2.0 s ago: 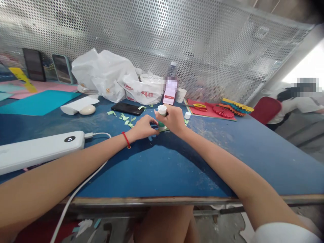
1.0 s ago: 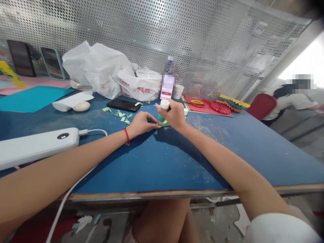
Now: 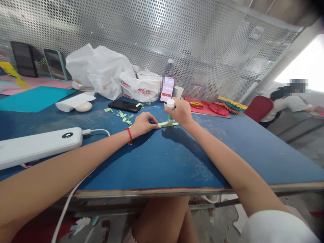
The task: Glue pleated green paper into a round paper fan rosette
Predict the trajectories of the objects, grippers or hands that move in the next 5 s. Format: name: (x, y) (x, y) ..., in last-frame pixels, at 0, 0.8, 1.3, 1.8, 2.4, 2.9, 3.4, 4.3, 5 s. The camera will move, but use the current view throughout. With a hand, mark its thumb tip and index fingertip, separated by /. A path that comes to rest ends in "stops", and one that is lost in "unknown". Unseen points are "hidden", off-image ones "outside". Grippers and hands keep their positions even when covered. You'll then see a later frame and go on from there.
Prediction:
green and white glue stick: (171, 110) (190, 73) (170, 96) (171, 98) (173, 95) stops
pleated green paper fan: (167, 124) (166, 115) (165, 116) (169, 122) (170, 135) stops
left hand: (161, 127)/(157, 125) (161, 120)/(155, 118) (162, 122)/(155, 121) (163, 131)/(158, 127) (162, 139)/(161, 134) (162, 139)/(160, 133) (163, 139)/(162, 133) stops
right hand: (165, 105)/(169, 107) (185, 72)/(180, 74) (165, 100)/(170, 98) (172, 104)/(178, 102) (160, 109)/(162, 107) (163, 109)/(162, 108) stops

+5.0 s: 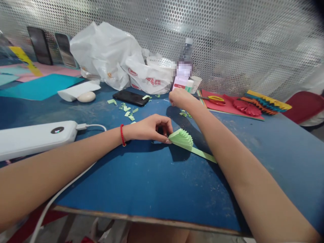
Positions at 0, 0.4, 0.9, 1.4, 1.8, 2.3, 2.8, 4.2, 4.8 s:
pleated green paper fan: (182, 140) (181, 138) (181, 138) (181, 139) (181, 139) (179, 139) (180, 140) outside (150, 77)
left hand: (172, 143)/(171, 135) (171, 144)/(167, 135) (170, 144)/(166, 136) (171, 144)/(167, 136) (170, 144)/(168, 137) (171, 146)/(167, 136) (170, 147)/(167, 137) (151, 87)/(146, 78) (146, 82)/(149, 82)
right hand: (175, 101)/(171, 101) (174, 101)/(172, 101) (175, 104)/(175, 103) (173, 99)/(172, 98) (164, 103)/(167, 98) (162, 104)/(164, 98) (170, 103)/(173, 99) (216, 10)/(226, 58) (179, 63)/(182, 70)

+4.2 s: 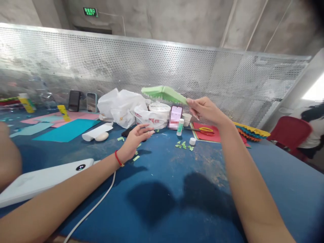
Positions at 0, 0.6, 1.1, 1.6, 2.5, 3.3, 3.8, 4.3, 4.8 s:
pleated green paper fan: (164, 94) (153, 127) (158, 131) (165, 137) (169, 147) (170, 151) (172, 155) (180, 171) (171, 199)
left hand: (153, 132)/(150, 125) (150, 130)/(152, 127) (154, 134)/(150, 130) (159, 141)/(157, 137) (166, 150)/(163, 146) (167, 148)/(154, 151) (168, 149)/(158, 151) (171, 163)/(173, 158) (159, 186)/(171, 177)
right hand: (184, 101)/(195, 117) (170, 120)/(173, 120) (173, 124)/(179, 122) (165, 123)/(169, 123) (149, 131)/(163, 131) (151, 134)/(138, 127) (154, 135)/(141, 133) (162, 129)/(156, 128) (153, 136)/(146, 131)

